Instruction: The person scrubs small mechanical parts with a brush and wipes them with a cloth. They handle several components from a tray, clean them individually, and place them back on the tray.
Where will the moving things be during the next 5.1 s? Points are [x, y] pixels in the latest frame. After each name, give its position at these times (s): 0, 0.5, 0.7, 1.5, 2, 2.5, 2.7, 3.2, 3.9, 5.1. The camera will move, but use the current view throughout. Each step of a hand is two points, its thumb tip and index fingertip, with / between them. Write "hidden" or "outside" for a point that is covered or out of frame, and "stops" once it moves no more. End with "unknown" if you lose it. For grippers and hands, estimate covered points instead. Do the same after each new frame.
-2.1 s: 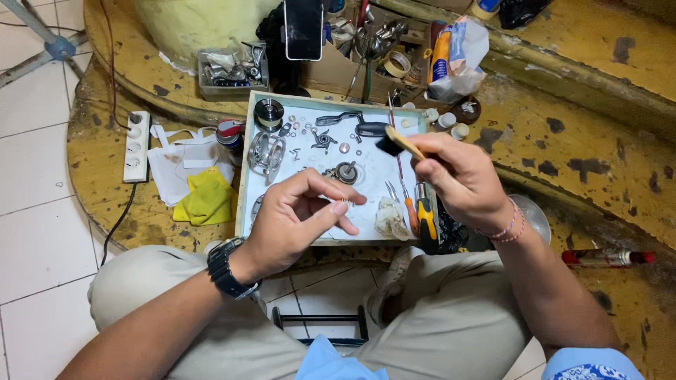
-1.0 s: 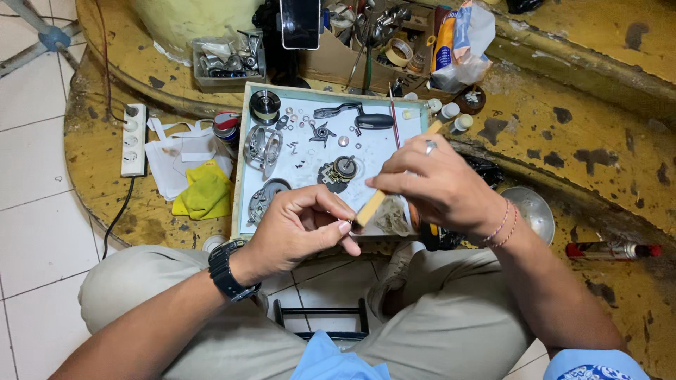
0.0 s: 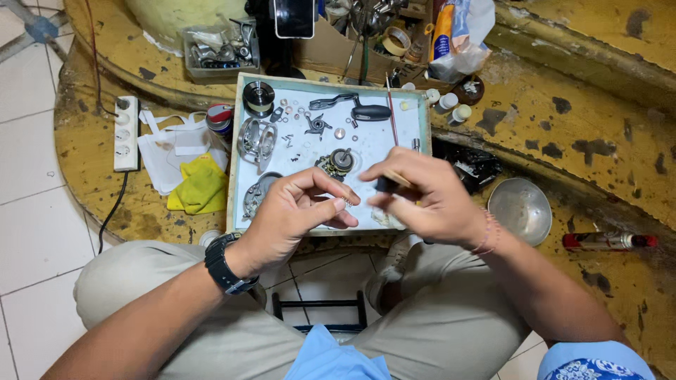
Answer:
wooden brush with black bristles: [395, 179] [384, 198] [382, 192] [374, 175] [380, 170] [381, 166] [360, 172] [360, 171] [353, 164] [385, 178]
tiny metal spring-like part: [346, 199] [357, 201] [360, 195] [347, 185] [348, 181] [342, 174] [333, 170] [328, 159] hidden hidden
left hand: [343, 202]/[345, 195] [355, 203]/[358, 197] [355, 198]/[359, 190] [346, 193]/[349, 185] [343, 186]/[349, 180] [338, 175]/[347, 171] [332, 168]/[339, 163] [325, 158]/[331, 151] [336, 163]/[339, 159] [353, 178]/[360, 176]
right hand: [370, 196]/[363, 180] [356, 205]/[349, 198] [360, 199]/[352, 192] [385, 177]/[384, 168] [390, 170]/[386, 164] [390, 171]/[383, 158] [374, 180]/[371, 174] [377, 181]/[376, 179] [365, 179]/[364, 180] [361, 179]/[355, 174]

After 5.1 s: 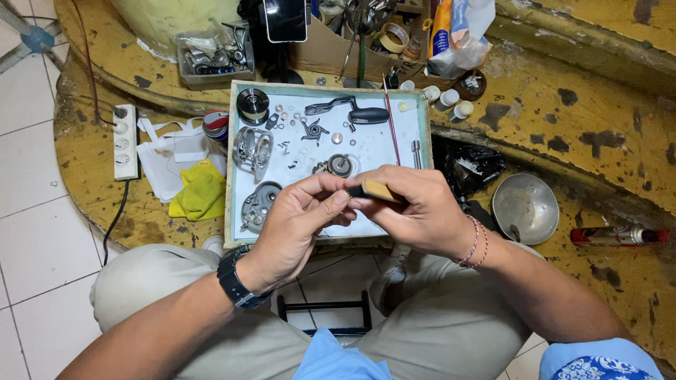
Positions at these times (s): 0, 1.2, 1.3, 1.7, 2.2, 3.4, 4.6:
wooden brush with black bristles: [379, 191] [347, 178] [348, 181] [348, 178] [349, 176] [366, 212] [357, 181]
left hand: [346, 191]/[355, 187] [327, 175]/[331, 171] [320, 171]/[324, 167] [339, 185]/[341, 183] [343, 192]/[345, 186] [353, 199]/[357, 196] [336, 177]/[341, 175]
right hand: [355, 192]/[348, 188] [364, 197]/[353, 197] [363, 198]/[353, 198] [364, 194]/[354, 195] [361, 194]/[353, 193] [367, 206]/[354, 196] [371, 197]/[360, 193]

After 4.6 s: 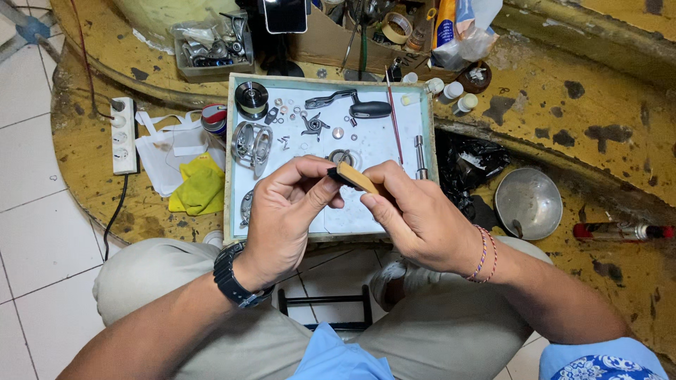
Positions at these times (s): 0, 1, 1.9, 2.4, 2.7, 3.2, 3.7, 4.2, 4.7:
wooden brush with black bristles: [358, 178] [357, 175] [360, 174] [361, 176] [377, 175] [381, 187] [381, 197] stops
left hand: [337, 175]/[342, 173] [340, 175]/[343, 172] [350, 179]/[350, 179] [339, 172]/[342, 172] [338, 176]/[343, 174] [350, 186]/[360, 183] [359, 188]/[365, 188] stops
right hand: [373, 195]/[361, 191] [367, 193]/[358, 189] [369, 191]/[359, 191] [370, 188]/[360, 190] [375, 187]/[372, 183] [366, 188]/[356, 180] [370, 191]/[361, 184] stops

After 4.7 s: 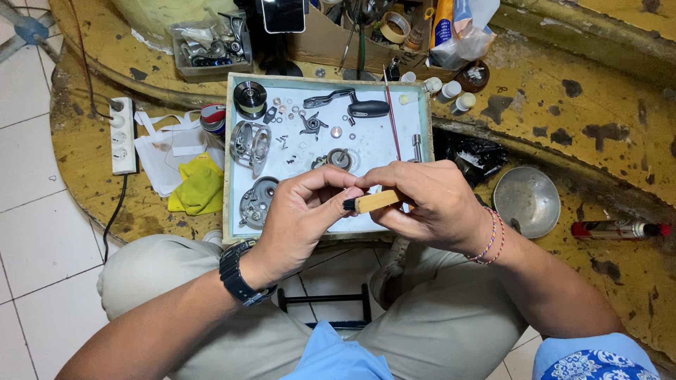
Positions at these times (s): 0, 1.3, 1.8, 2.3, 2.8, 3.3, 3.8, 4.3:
right hand: [368, 193]/[359, 186] [365, 207]/[355, 184] [364, 207]/[356, 185] [365, 210]/[358, 183] [361, 210]/[355, 184] [365, 210]/[355, 178] [369, 209]/[362, 179] [369, 201]/[360, 187]

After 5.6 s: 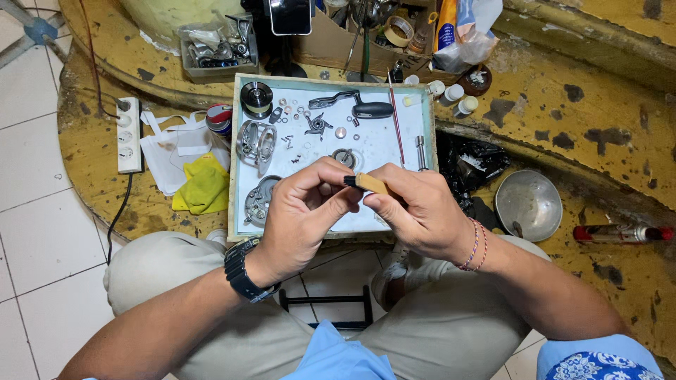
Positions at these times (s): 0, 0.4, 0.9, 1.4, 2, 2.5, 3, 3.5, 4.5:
wooden brush with black bristles: [372, 184] [385, 156] [371, 166] [357, 160] [391, 187] [387, 192] [387, 192] [382, 194] [393, 195]
tiny metal spring-like part: hidden [348, 168] [350, 173] [326, 149] hidden hidden hidden hidden [371, 186]
left hand: [360, 191]/[362, 186] [345, 172]/[348, 170] [348, 172]/[348, 172] [323, 150]/[326, 149] [362, 177]/[366, 181] [360, 180]/[370, 181] [363, 179]/[370, 183] [360, 177]/[366, 190] [365, 179]/[368, 193]
right hand: [369, 192]/[360, 192] [396, 169]/[369, 141] [382, 182]/[368, 142] [381, 172]/[358, 138] [381, 183]/[362, 172] [375, 185]/[361, 177] [376, 185]/[365, 179] [377, 184]/[372, 186] [379, 180]/[375, 188]

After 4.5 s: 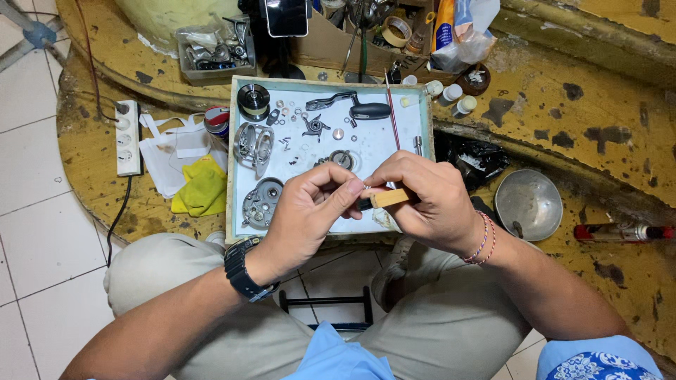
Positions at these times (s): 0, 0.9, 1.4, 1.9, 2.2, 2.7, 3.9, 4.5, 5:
wooden brush with black bristles: [389, 197] [392, 197] [396, 193] [400, 195] [402, 196] [402, 197] [402, 192] [406, 194] [417, 204]
left hand: [361, 182]/[364, 195] [361, 183]/[365, 192] [361, 183]/[363, 190] [361, 184]/[364, 186] [364, 185]/[366, 182] stops

